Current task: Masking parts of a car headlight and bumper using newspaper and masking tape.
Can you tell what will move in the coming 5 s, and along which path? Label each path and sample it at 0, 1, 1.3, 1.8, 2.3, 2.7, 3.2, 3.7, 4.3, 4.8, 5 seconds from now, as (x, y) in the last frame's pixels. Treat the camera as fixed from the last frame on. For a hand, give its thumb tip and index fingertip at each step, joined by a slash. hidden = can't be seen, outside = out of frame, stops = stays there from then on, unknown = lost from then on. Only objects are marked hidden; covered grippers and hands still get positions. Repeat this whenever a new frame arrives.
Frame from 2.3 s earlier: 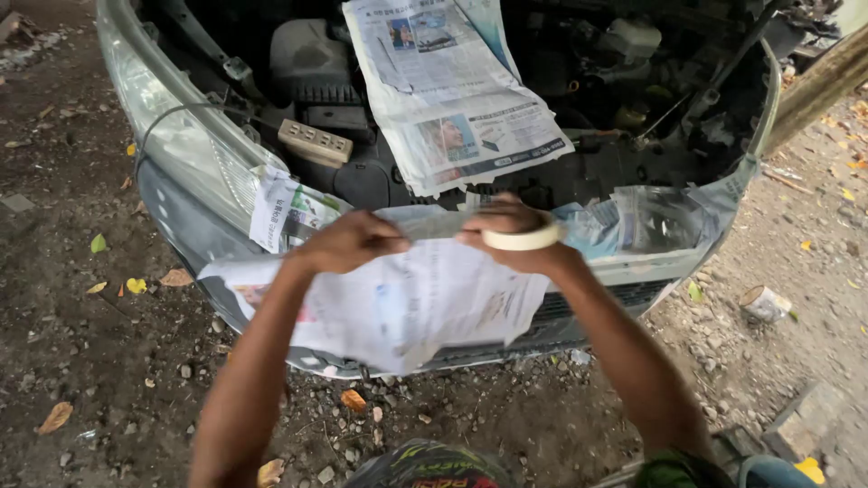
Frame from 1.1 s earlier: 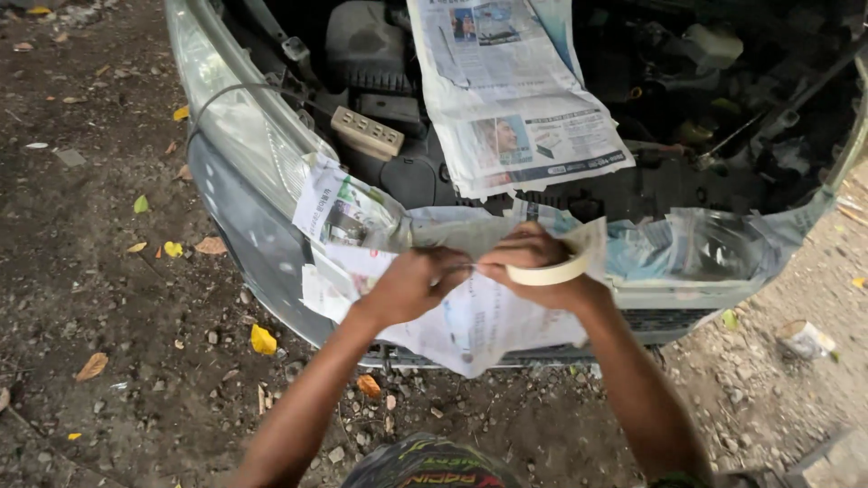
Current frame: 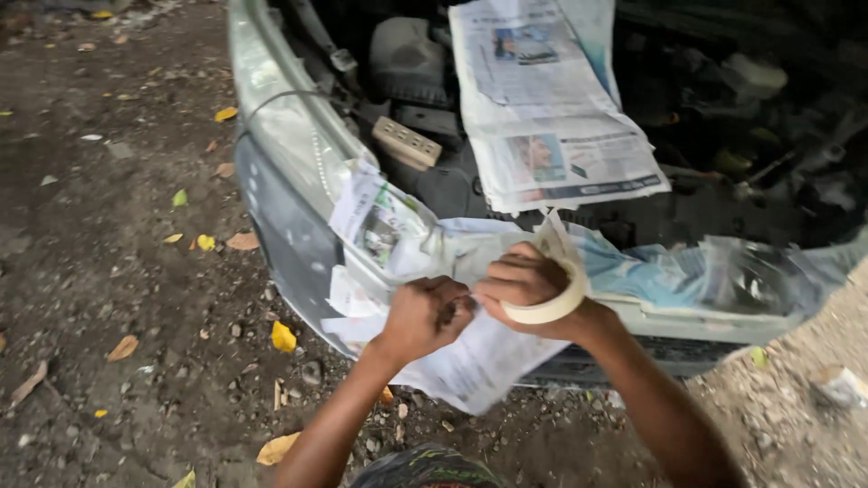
roll of masking tape: (545, 296) (543, 273) (557, 280) (540, 273) (513, 281) (532, 280) (535, 279) (569, 251) (603, 249) (643, 249) (687, 261)
newspaper strip with red photo: (475, 352) (504, 326) (483, 271) (461, 298) (422, 348) (461, 333) (444, 337) (461, 314) (476, 309) (506, 303) (535, 293)
torn newspaper piece with blue print: hidden hidden hidden hidden hidden hidden hidden (421, 291) (365, 278) (399, 279) (378, 281)
left hand: (467, 307)/(463, 295) (484, 299)/(478, 263) (438, 303)/(439, 284) (419, 335)/(423, 319) (457, 306)/(459, 259) (451, 290)/(449, 285) (449, 281)/(451, 273) (380, 274)/(383, 257) (298, 274)/(306, 261) (329, 278)/(340, 261) (289, 255)/(304, 241)
right hand: (485, 296)/(486, 291) (490, 271)/(485, 266) (500, 255)/(527, 213) (482, 263)/(494, 238) (461, 305)/(450, 294) (467, 291)/(469, 287) (475, 282)/(478, 277) (503, 262)/(511, 251) (543, 243)/(554, 247) (582, 228)/(589, 233) (623, 238)/(639, 238)

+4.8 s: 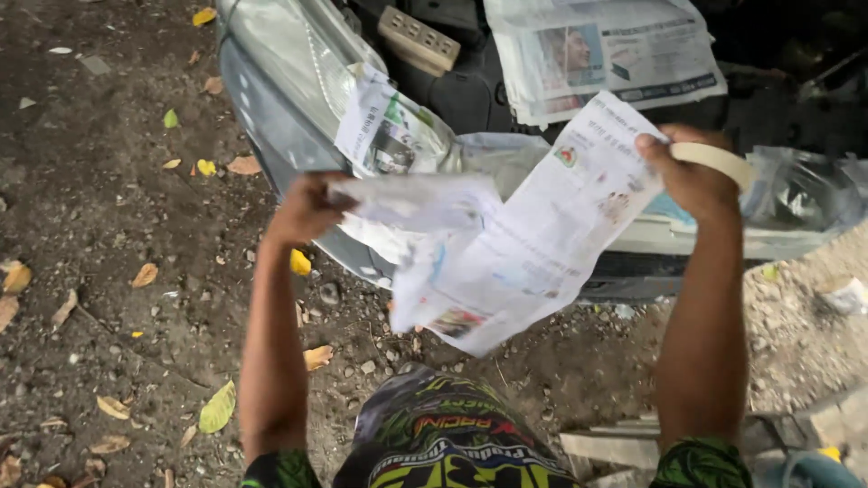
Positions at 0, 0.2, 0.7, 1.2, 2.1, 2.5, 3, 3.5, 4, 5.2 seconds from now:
roll of masking tape: (713, 164) (759, 176) outside outside outside outside outside (793, 437) (704, 373) (390, 190)
newspaper strip with red photo: (549, 230) (583, 218) (662, 246) (697, 216) (727, 233) (774, 223) (704, 351) (616, 340) (530, 298) (258, 91)
torn newspaper piece with blue print: (414, 203) (394, 204) hidden hidden (584, 54) (593, 58) stops
left hand: (351, 209)/(362, 189) (305, 184)/(319, 167) unknown
right hand: (643, 141)/(646, 146) (685, 151)/(701, 151) (817, 246)/(816, 259) outside/(863, 237) outside outside outside (769, 380)/(761, 379) (673, 327)/(671, 323) (363, 180)/(360, 173)

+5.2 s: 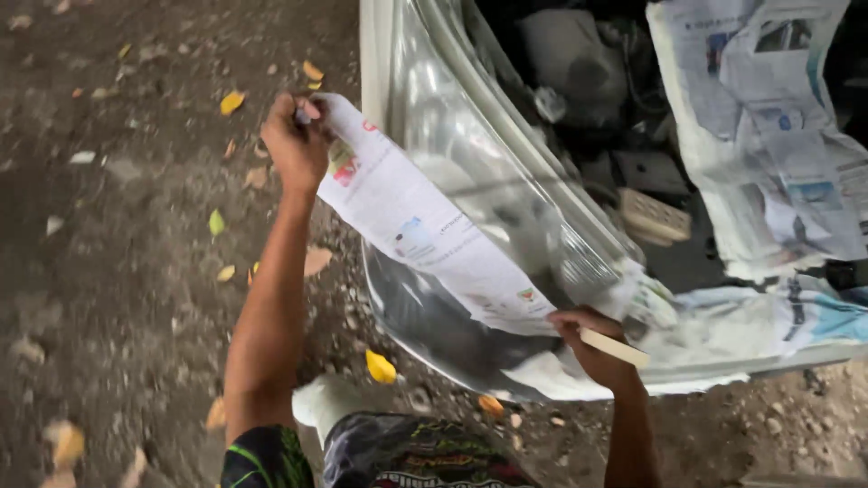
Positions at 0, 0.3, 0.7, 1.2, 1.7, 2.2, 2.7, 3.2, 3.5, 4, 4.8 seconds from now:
roll of masking tape: (614, 348) (572, 322) (483, 294) (407, 210) (390, 85) outside outside outside outside outside outside
newspaper strip with red photo: (427, 228) (421, 168) (405, 119) (408, 9) outside outside outside outside outside outside outside
left hand: (314, 127)/(315, 117) (342, 44)/(338, 27) (389, 13)/outside outside outside outside outside outside outside outside outside
right hand: (563, 327)/(559, 319) (527, 291)/(523, 279) (462, 260)/(463, 247) (413, 175)/(420, 173) (399, 77)/(410, 70) outside outside outside outside outside outside

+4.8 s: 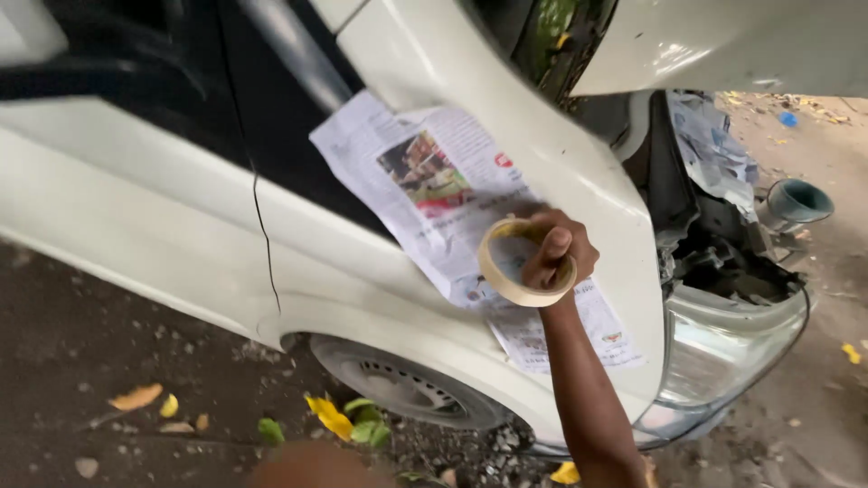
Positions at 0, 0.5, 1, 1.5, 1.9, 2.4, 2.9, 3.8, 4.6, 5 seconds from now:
roll of masking tape: (528, 262) (543, 275) (539, 278) (555, 178) (548, 156) (560, 143) hidden hidden (622, 333) (620, 311)
newspaper strip with red photo: (468, 228) (476, 223) (469, 225) (471, 218) (474, 212) (483, 216) (490, 203) (470, 201) (430, 185) (435, 184)
left hand: (416, 398)/(418, 358) (490, 265)/(497, 224) (506, 236)/(509, 234) (468, 30)/(456, 29) (462, 5)/outside (483, 107)/(477, 14) (500, 124)/(476, 9) (545, 229)/(531, 151) (556, 272)/(569, 228) (552, 271)/(575, 237)
right hand: (560, 234)/(542, 219) (574, 248)/(552, 228) (566, 253)/(542, 219) (542, 199)/(572, 197) (554, 192)/(603, 158) (573, 177)/(612, 153) (564, 209)/(558, 187) (612, 307)/(609, 288) (630, 335)/(631, 337) (605, 311)/(618, 329)

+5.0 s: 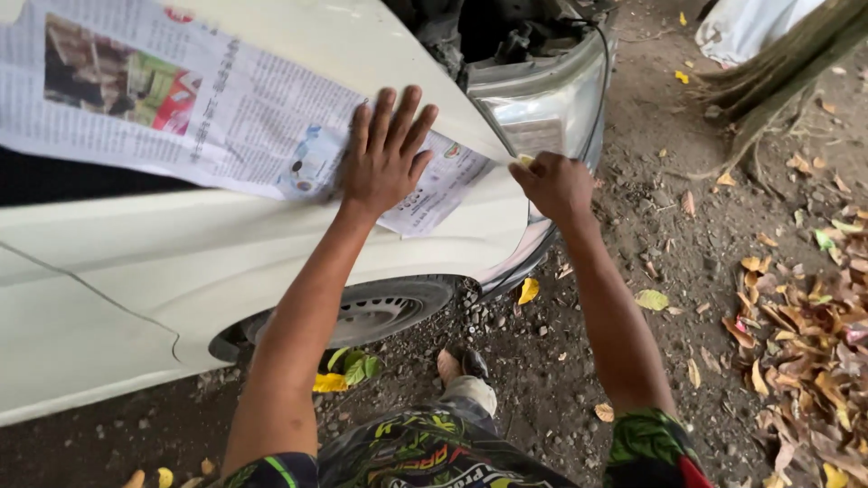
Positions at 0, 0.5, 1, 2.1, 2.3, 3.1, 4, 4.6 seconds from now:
roll of masking tape: (526, 163) (519, 191) (502, 218) (524, 312) (640, 341) (814, 268) (795, 14) outside
newspaper strip with red photo: (251, 115) (251, 159) (219, 171) (231, 377) outside (730, 387) (728, 105) (630, 5)
left hand: (434, 154)/(430, 107) (477, 209)/(492, 176) (488, 202)/(484, 205) outside (607, 387)/(614, 371) (763, 293)/(763, 260) (711, 74)/(704, 73) (620, 31)/(617, 37)
right hand: (512, 170)/(532, 181) (499, 184)/(513, 175) (502, 210)/(500, 202) (546, 321)/(526, 294) (676, 344)/(641, 328) (767, 285)/(755, 258) (756, 32)/(751, 18) outside

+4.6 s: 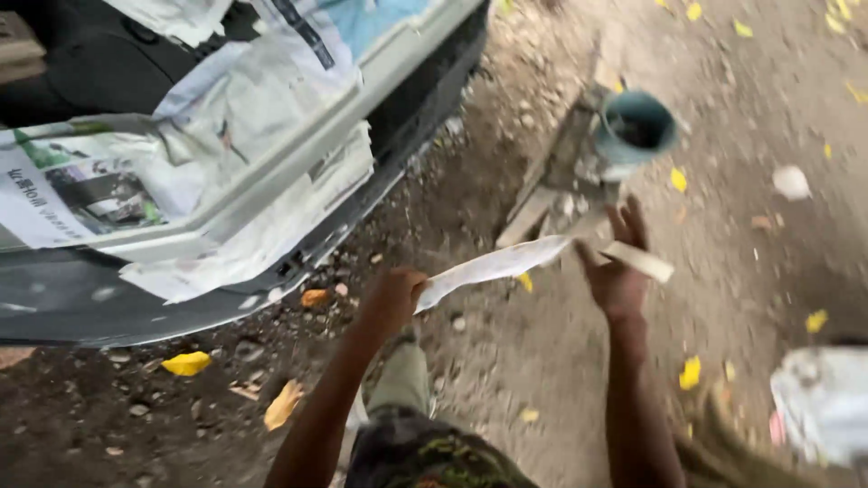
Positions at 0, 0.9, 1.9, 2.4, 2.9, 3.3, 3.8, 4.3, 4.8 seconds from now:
roll of masking tape: (637, 260) (540, 62) (489, 63) (487, 63) (490, 75) (488, 72) (486, 70) (486, 70) (501, 61)
newspaper strip with red photo: (491, 267) (468, 174) (427, 143) (428, 142) (429, 144) (424, 144) (416, 140) (413, 141) (402, 135)
left hand: (427, 287)/(423, 289) (399, 210)/(399, 208) (355, 168)/(352, 172) (358, 170)/(355, 173) (386, 179)/(375, 163) (399, 174)/(388, 145) (424, 140)/(418, 109) (441, 118)/(437, 87) (437, 112)/(435, 81)
right hand: (572, 251)/(609, 212) (506, 87)/(504, 86) (454, 73)/(463, 59) (453, 71)/(464, 62) (455, 79)/(466, 69) (452, 78)/(461, 76) (451, 75)/(459, 71) (454, 73)/(461, 69) (471, 58)/(474, 48)

